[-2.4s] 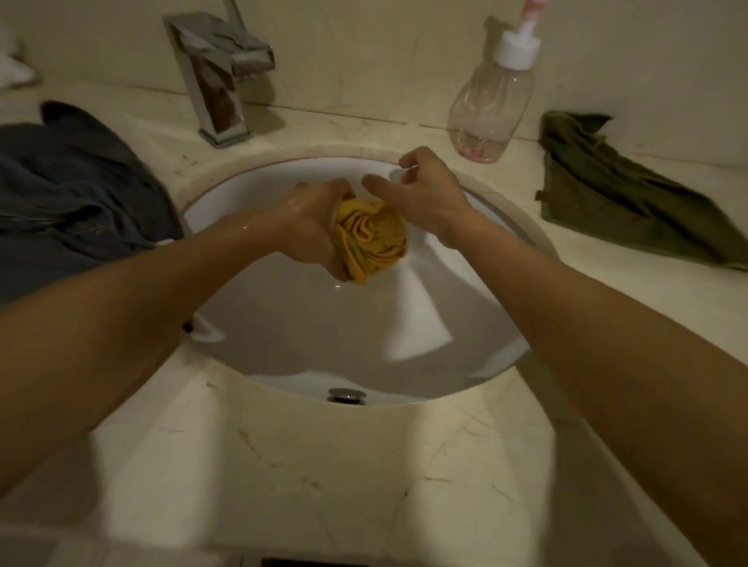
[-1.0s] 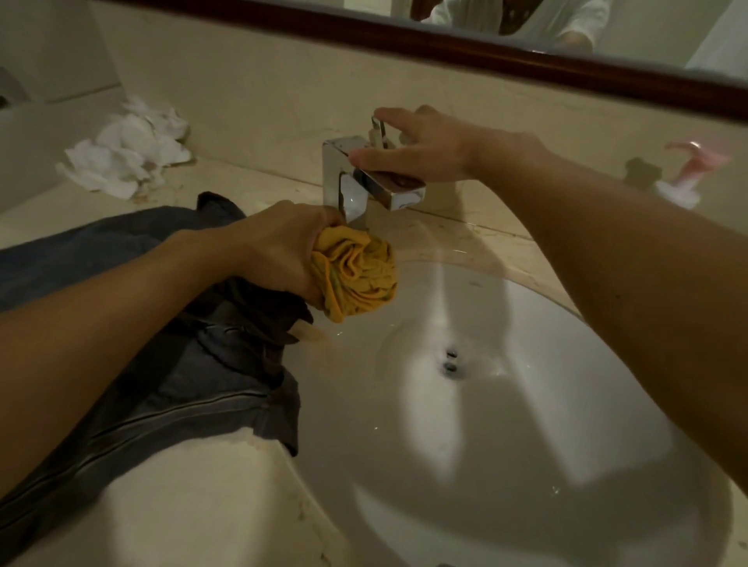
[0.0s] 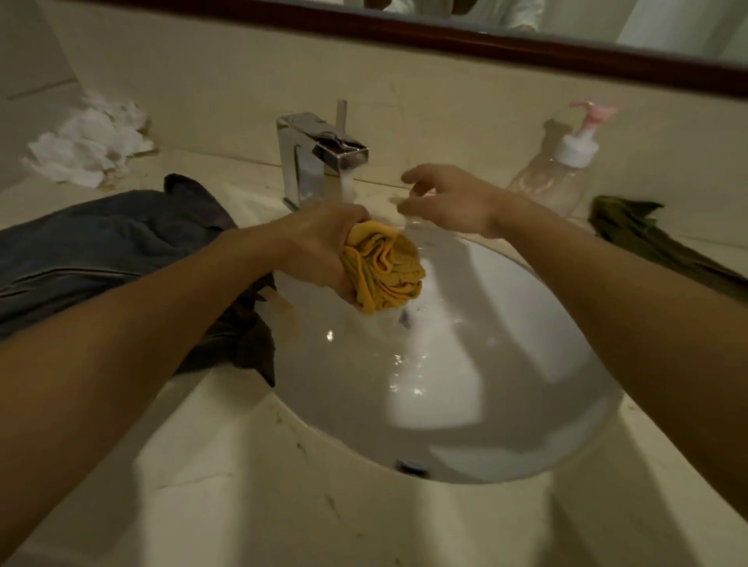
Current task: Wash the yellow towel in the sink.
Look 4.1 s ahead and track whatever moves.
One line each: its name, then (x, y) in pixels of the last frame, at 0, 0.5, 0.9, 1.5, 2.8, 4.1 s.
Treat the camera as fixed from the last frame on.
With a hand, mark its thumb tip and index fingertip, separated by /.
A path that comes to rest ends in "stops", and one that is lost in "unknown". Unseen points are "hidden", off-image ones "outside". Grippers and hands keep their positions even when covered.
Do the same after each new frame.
yellow towel: (381, 265) (459, 271) (489, 263) stops
left hand: (364, 304)/(375, 240) (451, 308)/(452, 263) (428, 302)/(407, 278) (412, 325)/(410, 303) (480, 373)/(487, 335) (471, 338)/(440, 308)
right hand: (399, 207)/(406, 179) (443, 315)/(455, 255) (475, 283)/(501, 250) (478, 277)/(508, 248) stops

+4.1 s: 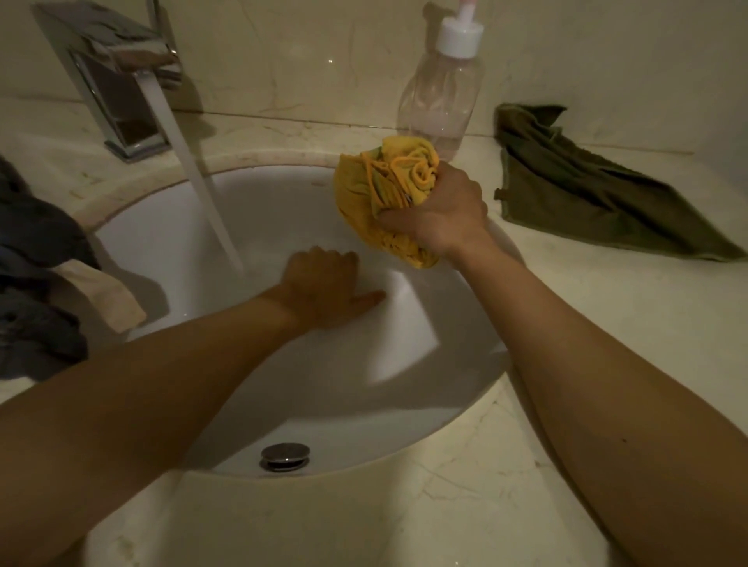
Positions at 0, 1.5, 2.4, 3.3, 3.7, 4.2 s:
yellow towel: (386, 193) (382, 198) (385, 201) (304, 274) (307, 271) (304, 285)
left hand: (381, 288)/(346, 259) (334, 286)/(324, 272) (341, 293)/(323, 265) (281, 232)/(259, 213) (311, 305)/(291, 248) (309, 244)/(292, 262)
right hand: (370, 212)/(409, 179) (369, 219)/(405, 182) (373, 226)/(408, 192) (352, 215)/(369, 219) (359, 298)/(340, 249) (351, 266)/(367, 265)

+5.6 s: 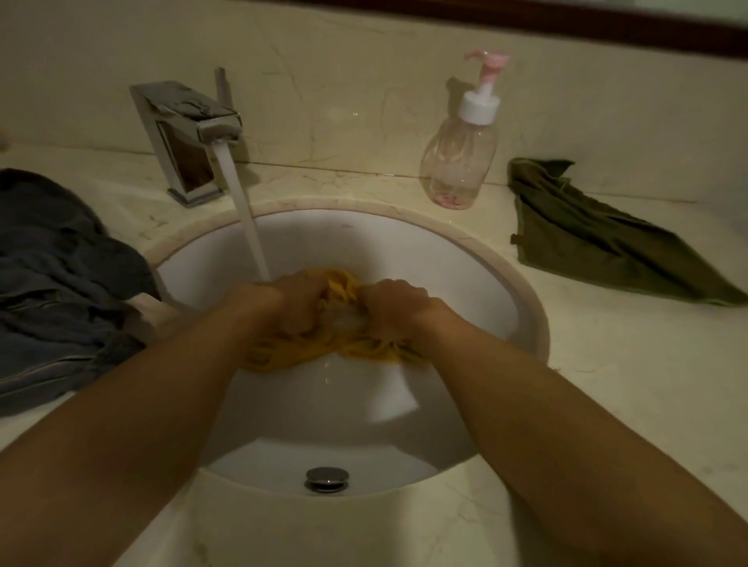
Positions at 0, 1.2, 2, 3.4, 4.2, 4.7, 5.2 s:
yellow towel: (339, 321) (347, 339) (345, 336) (340, 313) (344, 316) (346, 317) (344, 307)
left hand: (315, 326)/(324, 295) (319, 286)/(310, 255) (331, 290)/(322, 279) (316, 335)/(310, 319) (315, 335)/(319, 288) (320, 274)/(316, 268) (315, 306)/(323, 300)
right hand: (352, 325)/(369, 314) (365, 299)/(391, 278) (364, 283)/(374, 277) (371, 323)/(368, 303) (377, 341)/(356, 303) (381, 282)/(397, 269) (368, 314)/(366, 304)

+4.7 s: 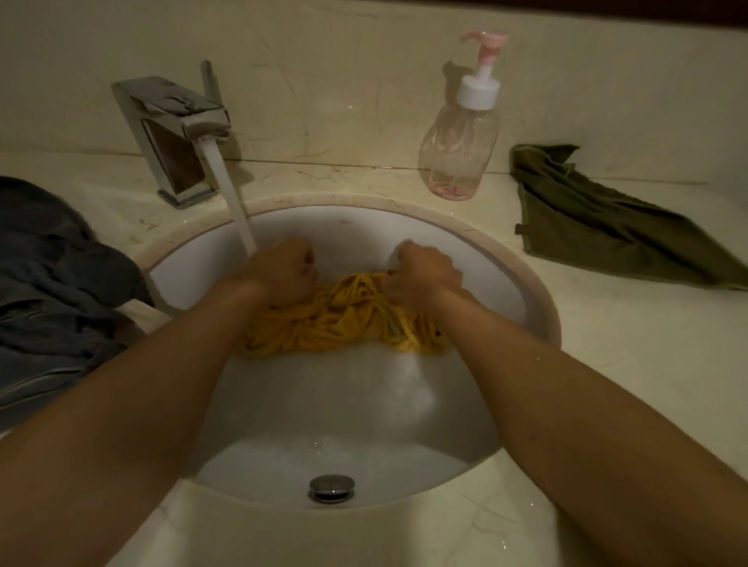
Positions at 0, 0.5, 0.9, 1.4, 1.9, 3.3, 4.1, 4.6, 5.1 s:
yellow towel: (347, 316) (345, 305) (351, 325) (356, 314) (347, 307) (346, 336) (350, 334) (345, 304) (348, 318)
left hand: (319, 272)/(315, 266) (316, 305)/(324, 298) (324, 280)/(323, 261) (341, 307)/(327, 309) (351, 313)/(325, 309) (323, 299)/(325, 294) (316, 299)/(320, 296) (318, 331)/(325, 291) (330, 277)/(328, 260)
right hand: (382, 278)/(398, 264) (369, 312)/(368, 301) (377, 280)/(373, 259) (392, 321)/(389, 323) (373, 337)/(368, 296) (379, 292)/(382, 281) (396, 321)/(399, 322) (379, 331)/(370, 297) (372, 271)/(374, 262)

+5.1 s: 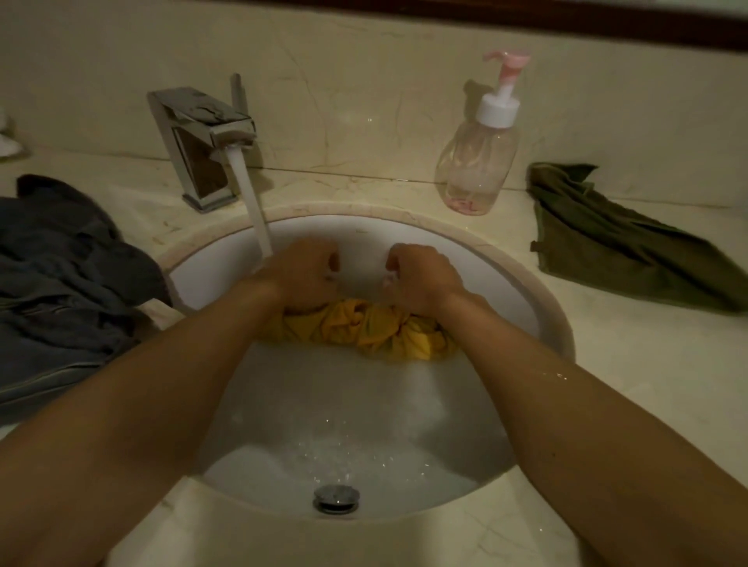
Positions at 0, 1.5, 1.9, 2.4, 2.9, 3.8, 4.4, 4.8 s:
yellow towel: (359, 327) (365, 307) (365, 307) (365, 307) (365, 307) (368, 342) (342, 317) (351, 326)
chrome faucet lever: (238, 93) (238, 93) (236, 91) (217, 83) stops
left hand: (342, 286)/(342, 269) (191, 93)/(162, 79) (189, 84)/(186, 84) (199, 91)/(190, 84) (326, 252)/(330, 205) (326, 298)/(303, 308) (323, 329)/(326, 321) (325, 308)/(337, 293)
right hand: (384, 282)/(387, 273) (206, 79)/(260, 73) (203, 101)/(232, 117) (208, 102)/(250, 62) (352, 275)/(368, 218) (397, 350)/(400, 350) (375, 312)/(377, 317) (359, 329)/(375, 305)

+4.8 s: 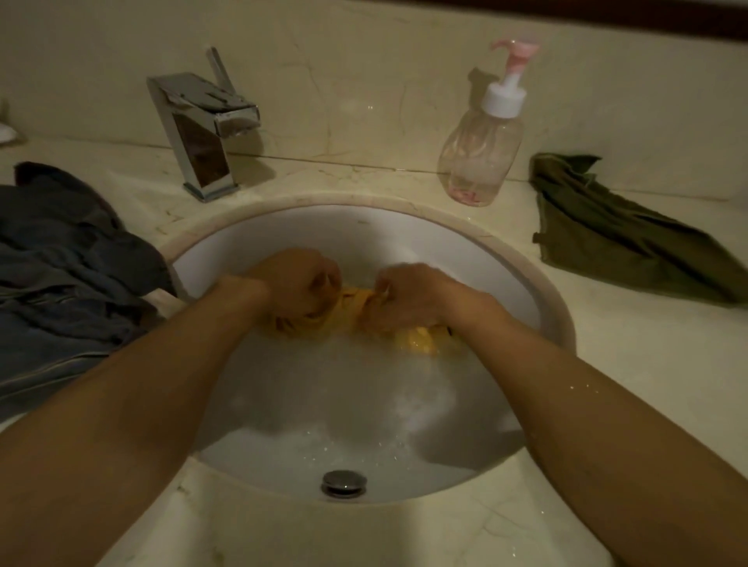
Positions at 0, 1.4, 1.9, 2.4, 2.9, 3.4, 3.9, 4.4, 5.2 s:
yellow towel: (354, 316) (359, 323) (356, 311) (364, 308) (354, 334) (357, 319) (310, 287) (303, 281) (302, 280)
left hand: (327, 298)/(339, 283) (325, 284)/(320, 247) (330, 320)/(317, 313) (355, 305)/(350, 294) (329, 313)/(320, 292) (330, 356)/(335, 323) (333, 256)/(316, 234) (315, 239)/(295, 209) (315, 235)/(294, 207)
right hand: (362, 319)/(378, 295) (398, 315)/(404, 280) (375, 338)/(390, 321) (373, 329)/(376, 301) (384, 325)/(386, 301) (363, 332)/(360, 300) (355, 296)/(382, 248) (351, 343)/(358, 301) (341, 331)/(352, 300)

